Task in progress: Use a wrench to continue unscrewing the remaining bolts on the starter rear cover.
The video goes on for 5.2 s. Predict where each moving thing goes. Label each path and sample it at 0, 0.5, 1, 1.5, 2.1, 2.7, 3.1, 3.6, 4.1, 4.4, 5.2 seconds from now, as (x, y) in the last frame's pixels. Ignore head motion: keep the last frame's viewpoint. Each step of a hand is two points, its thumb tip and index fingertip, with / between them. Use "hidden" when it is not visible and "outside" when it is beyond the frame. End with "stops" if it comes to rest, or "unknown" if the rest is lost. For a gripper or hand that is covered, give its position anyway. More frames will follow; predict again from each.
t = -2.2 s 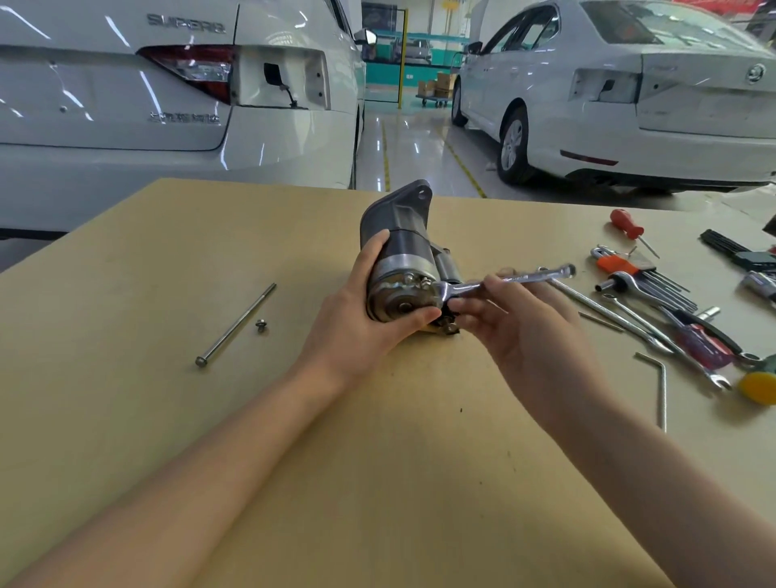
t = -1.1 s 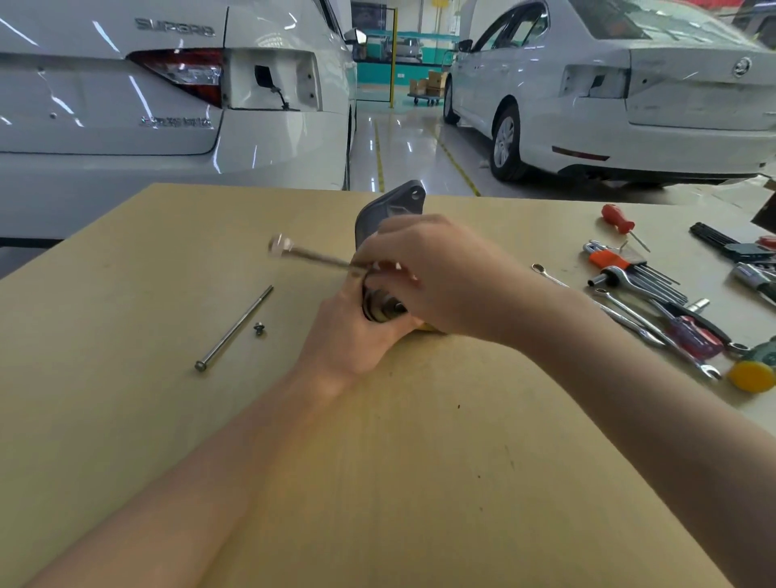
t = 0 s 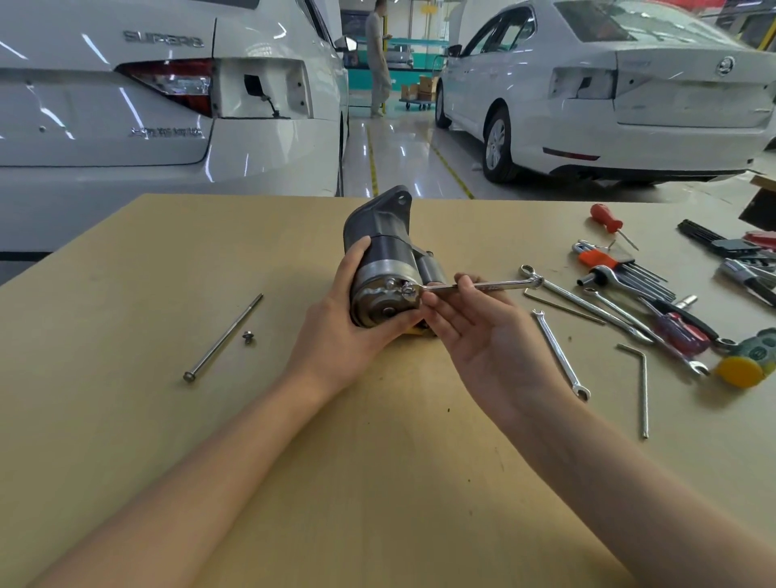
silver combination wrench: (475, 287) (477, 270) (335, 259) (475, 297) (482, 286) (355, 238) (466, 207) (477, 289) (459, 233) (332, 299) (475, 295)
left hand: (426, 314)/(375, 229) (426, 316)/(374, 232) (408, 322)/(386, 276) (420, 317)/(373, 234) (421, 317)/(373, 231) (415, 320)/(381, 254) (419, 320)/(375, 237) (423, 317)/(374, 231) (419, 319)/(373, 233) (399, 324)/(378, 320) (423, 318)/(374, 230)
right hand: (454, 279)/(450, 277) (451, 266)/(450, 267) (360, 269)/(345, 263) (450, 291)/(455, 289) (457, 284)/(461, 276) (375, 259)/(358, 248) (448, 227)/(440, 217) (459, 288)/(457, 284) (426, 259)/(433, 244) (352, 284)/(326, 291) (457, 293)/(452, 288)

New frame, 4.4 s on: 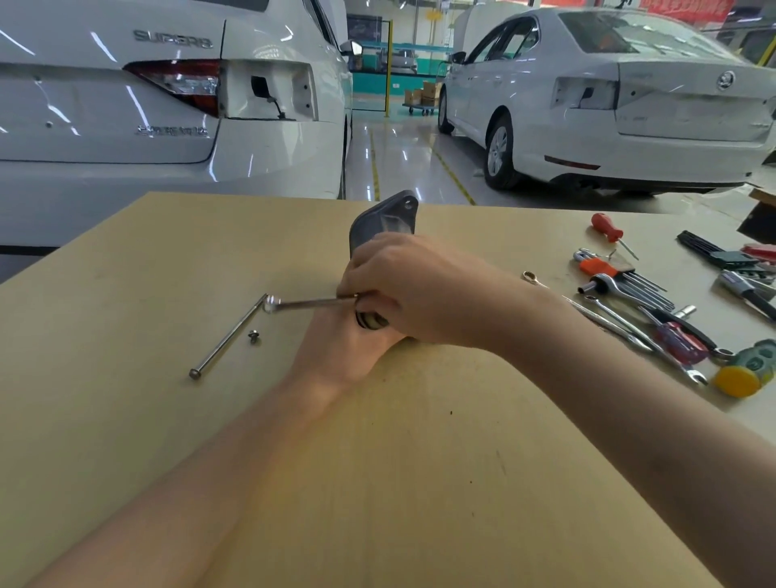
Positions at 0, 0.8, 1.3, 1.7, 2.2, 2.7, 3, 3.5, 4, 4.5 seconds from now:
silver combination wrench: (339, 301) (480, 300) (431, 227) (360, 216) (477, 300) (488, 274) (351, 254) (498, 283) (483, 288) (343, 306)
left hand: (403, 327)/(384, 322) (429, 321)/(382, 234) (424, 320)/(383, 240) (421, 322)/(394, 266) (429, 320)/(379, 234) (426, 320)/(379, 236) (415, 324)/(380, 259) (426, 322)/(379, 234) (430, 319)/(379, 230) (383, 324)/(365, 319)
right hand: (360, 286)/(334, 292) (463, 297)/(458, 293) (415, 255)/(407, 231) (377, 243)/(364, 233) (453, 291)/(448, 284) (458, 277)/(463, 272) (377, 266)/(358, 259) (473, 280)/(469, 281) (462, 284)/(459, 281) (366, 294)/(348, 303)

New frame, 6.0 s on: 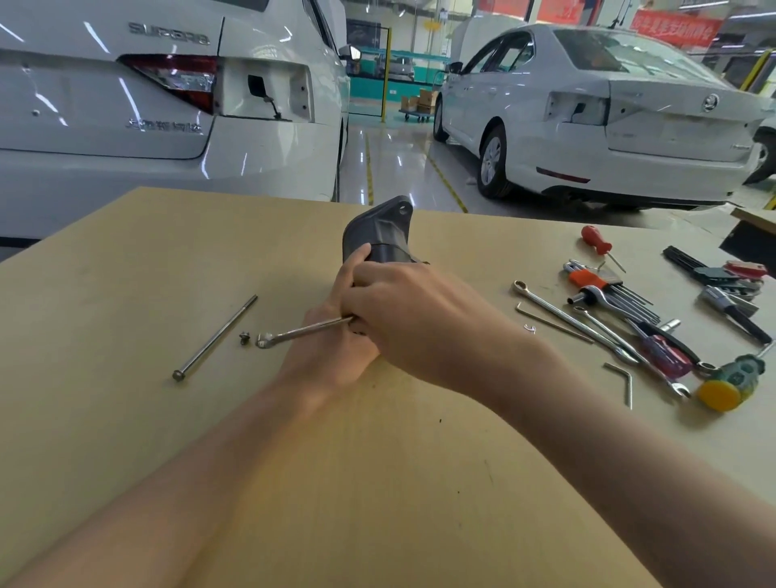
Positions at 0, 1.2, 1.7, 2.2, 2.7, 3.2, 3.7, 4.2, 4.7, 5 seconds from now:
silver combination wrench: (331, 323) (479, 268) (391, 239) (477, 299) (471, 254) (374, 240) (475, 294) (464, 251) (341, 301) (469, 293)
left hand: (378, 321)/(366, 246) (419, 328)/(373, 240) (405, 328)/(378, 260) (420, 327)/(374, 236) (417, 328)/(374, 242) (408, 327)/(377, 269) (421, 327)/(375, 237) (415, 328)/(372, 240) (398, 319)/(371, 244) (421, 327)/(375, 237)
right hand: (361, 308)/(343, 310) (440, 275)/(439, 274) (392, 278)/(384, 276) (448, 288)/(445, 289) (427, 270)/(427, 272) (388, 269)/(377, 262) (447, 286)/(440, 285) (420, 274)/(417, 271) (371, 305)/(364, 296) (444, 285)/(438, 284)

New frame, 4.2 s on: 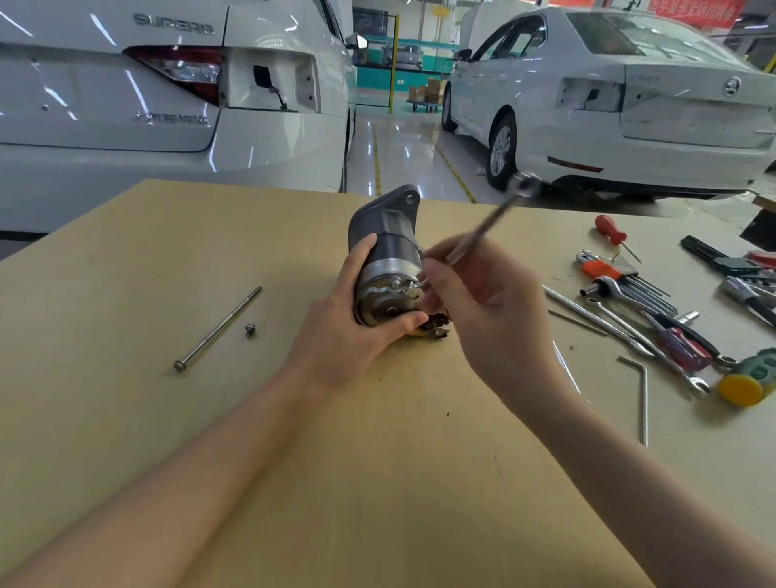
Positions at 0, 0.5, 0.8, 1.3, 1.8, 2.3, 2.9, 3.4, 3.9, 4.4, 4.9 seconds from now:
silver combination wrench: (473, 239) (345, 291) (478, 283) (486, 282) (337, 284) (491, 276) (486, 286) (478, 305) (336, 325) (532, 275) (479, 293)
left hand: (422, 319)/(378, 229) (404, 310)/(377, 233) (428, 318)/(381, 226) (429, 318)/(381, 225) (403, 315)/(382, 247) (428, 320)/(382, 229) (428, 321)/(380, 228) (426, 319)/(381, 227) (390, 309)/(371, 231) (428, 320)/(382, 227) (430, 317)/(382, 225)
right hand: (427, 263)/(424, 260) (376, 295)/(369, 286) (452, 274)/(446, 273) (455, 273)/(452, 270) (377, 286)/(363, 280) (457, 273)/(444, 280) (454, 272)/(442, 268) (444, 288)/(451, 289) (380, 300)/(344, 295) (497, 267)/(496, 273) (447, 277)/(444, 274)

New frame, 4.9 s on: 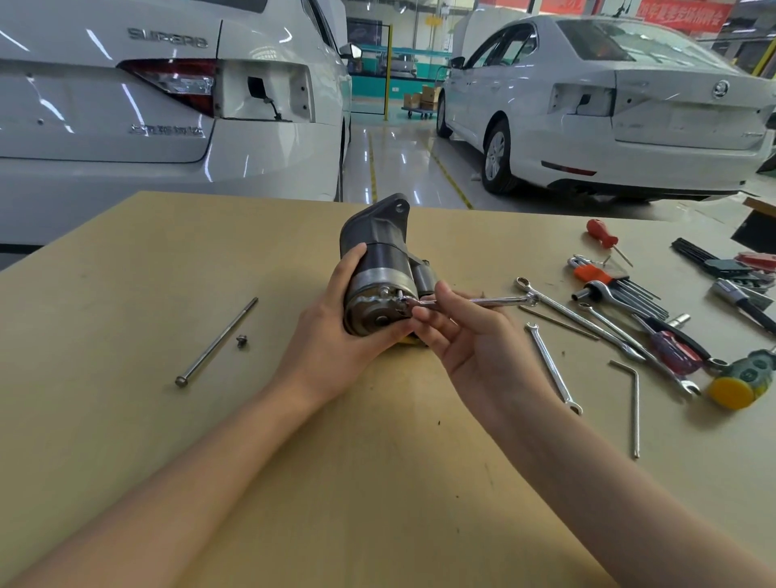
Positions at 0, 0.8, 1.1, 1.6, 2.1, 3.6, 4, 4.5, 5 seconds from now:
silver combination wrench: (467, 302) (316, 323) (464, 290) (477, 286) (315, 310) (475, 298) (351, 269) (453, 308) (457, 324)
left hand: (418, 327)/(371, 235) (381, 325)/(371, 257) (417, 326)/(368, 236) (418, 326)/(368, 238) (393, 322)/(363, 242) (416, 327)/(372, 237) (391, 327)/(363, 242) (414, 329)/(368, 240) (412, 330)/(370, 241)
right hand: (434, 286)/(432, 283) (368, 311)/(349, 301) (423, 287)/(435, 290) (425, 281)/(434, 289) (363, 304)/(353, 306) (439, 277)/(425, 270) (369, 289)/(349, 275) (432, 291)/(404, 300) (439, 325)/(428, 354)

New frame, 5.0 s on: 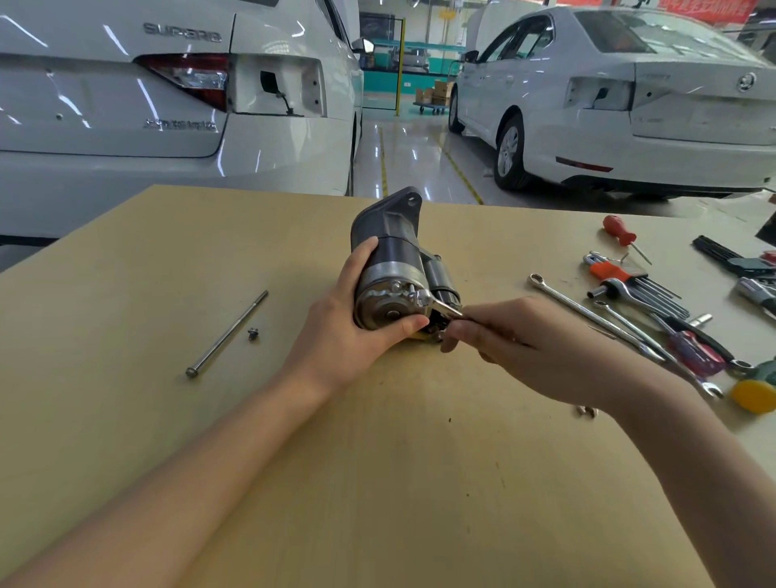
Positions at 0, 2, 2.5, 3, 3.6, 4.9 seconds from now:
silver combination wrench: (470, 320) hidden (477, 294) (476, 314) (374, 228) (481, 297)

